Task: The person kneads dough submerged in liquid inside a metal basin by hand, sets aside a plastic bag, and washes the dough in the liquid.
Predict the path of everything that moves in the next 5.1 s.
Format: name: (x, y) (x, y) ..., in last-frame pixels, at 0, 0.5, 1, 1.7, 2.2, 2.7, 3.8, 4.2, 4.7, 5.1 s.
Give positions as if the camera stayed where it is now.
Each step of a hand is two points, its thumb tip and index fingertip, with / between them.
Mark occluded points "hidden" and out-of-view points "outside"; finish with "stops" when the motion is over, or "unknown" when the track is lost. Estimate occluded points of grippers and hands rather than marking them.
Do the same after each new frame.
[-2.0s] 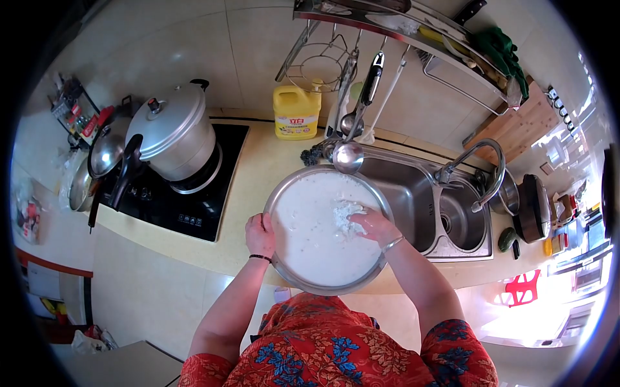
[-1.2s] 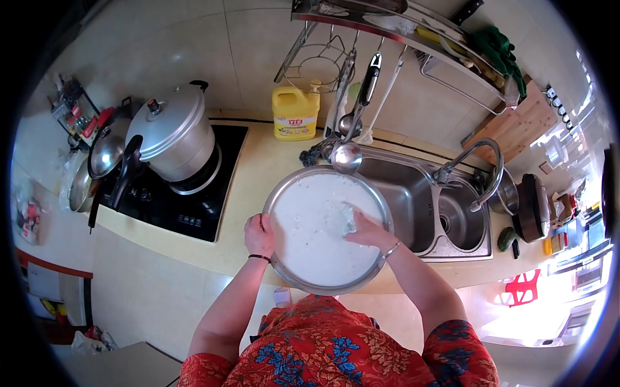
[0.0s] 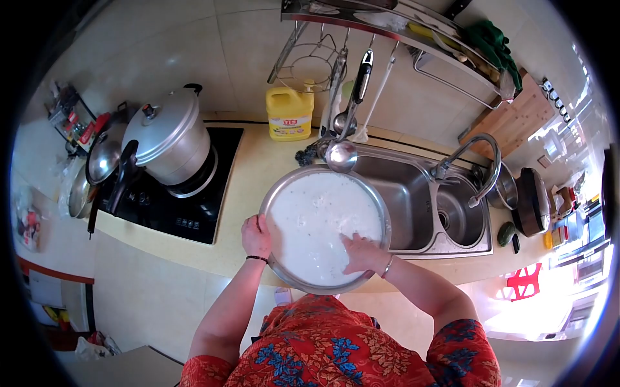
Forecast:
lump of wet white dough: hidden hidden hidden (345, 234) (347, 226) (349, 223) (332, 233) hidden hidden hidden
right hand: (348, 272)/(345, 235) (348, 268)/(350, 267) (344, 255)/(345, 256) (352, 238)/(351, 238) (347, 227)/(345, 213) (358, 206)/(348, 207) (339, 251)/(338, 224) (332, 253)/(316, 235) (320, 251)/(320, 251) (314, 249)/(315, 248)

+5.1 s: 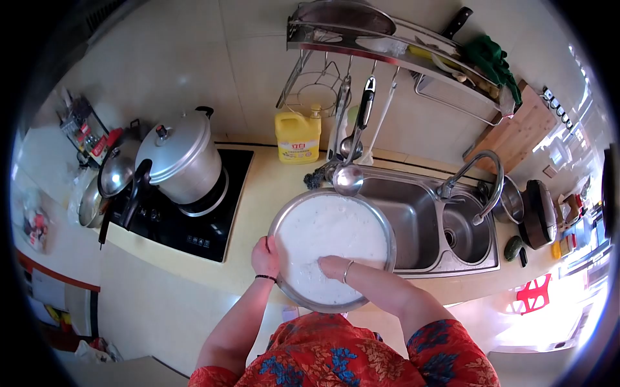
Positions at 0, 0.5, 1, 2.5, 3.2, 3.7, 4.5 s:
lump of wet white dough: hidden (322, 243) (343, 236) (361, 239) hidden hidden hidden
right hand: (322, 269)/(322, 268) (326, 246)/(320, 239) (341, 242)/(347, 226) (361, 254)/(361, 229) (346, 251)/(348, 239) (337, 250)/(336, 239) (314, 257)/(314, 257)

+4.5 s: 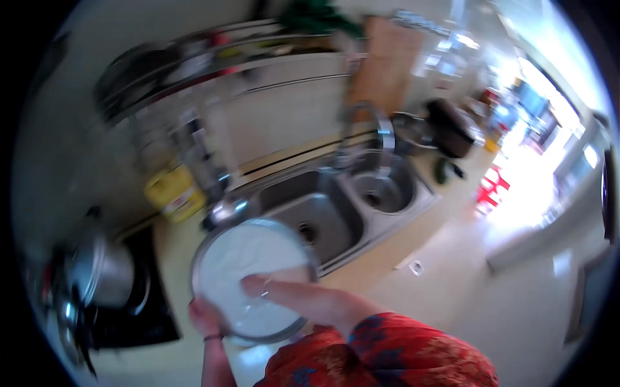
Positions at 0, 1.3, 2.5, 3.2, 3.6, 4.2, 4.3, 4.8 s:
right hand: (249, 292)/(250, 292) (239, 290)/(242, 291) (235, 298)/(237, 297) (230, 287)/(232, 289) (238, 294)/(239, 289) (276, 300)/(279, 299) (275, 299)/(276, 298) (257, 287)/(258, 287)

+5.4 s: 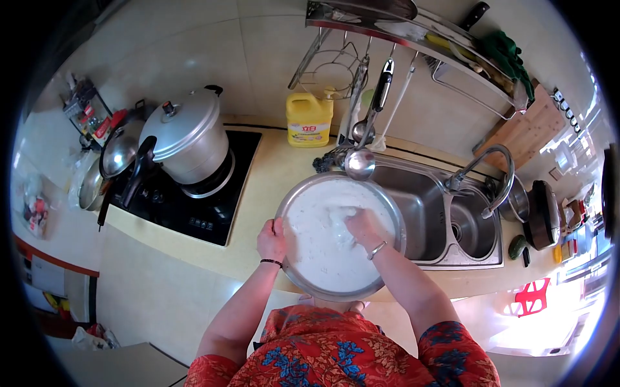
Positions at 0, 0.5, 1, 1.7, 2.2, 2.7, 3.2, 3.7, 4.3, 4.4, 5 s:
lump of wet white dough: (341, 223) (348, 216) (355, 227) (355, 228) hidden hidden hidden hidden (330, 235) (333, 229) (341, 227)
right hand: (341, 217)/(349, 214) (345, 227)/(343, 213) (351, 210)/(352, 217) (351, 226)/(356, 225) (366, 271)/(365, 236) (357, 262)/(358, 263) (343, 264)/(346, 266) (332, 257)/(334, 261) (331, 225)/(335, 222) (335, 219)/(338, 218) (339, 237)/(340, 223)

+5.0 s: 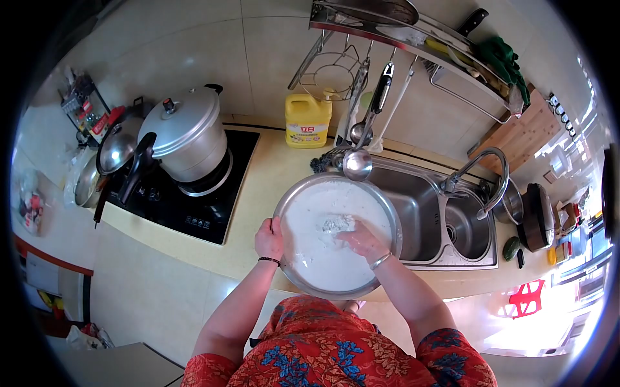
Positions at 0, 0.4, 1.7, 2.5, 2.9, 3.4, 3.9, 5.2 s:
lump of wet white dough: (338, 226) (351, 226) hidden hidden hidden hidden hidden (335, 224)
right hand: (336, 236)/(337, 222) (347, 222)/(347, 218) (338, 250)/(339, 249) (326, 249)/(328, 251) (334, 261)/(335, 261) (323, 272)/(315, 249) (314, 267)/(309, 264) (338, 226)/(334, 213)

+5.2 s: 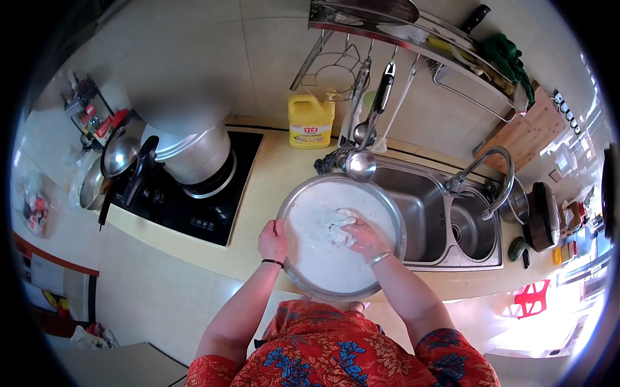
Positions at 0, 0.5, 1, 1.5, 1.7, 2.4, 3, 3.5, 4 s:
lump of wet white dough: (339, 225) (353, 226) (354, 229) (361, 219) (359, 220) (348, 223) (354, 228) hidden hidden
right hand: (341, 228)/(338, 214) (359, 210)/(349, 212) (373, 207)/(350, 213) (358, 230)/(363, 222) (354, 226)/(357, 221) (345, 234)/(351, 222) (354, 219)/(358, 227) (355, 253)/(356, 251) (337, 244)/(338, 245)

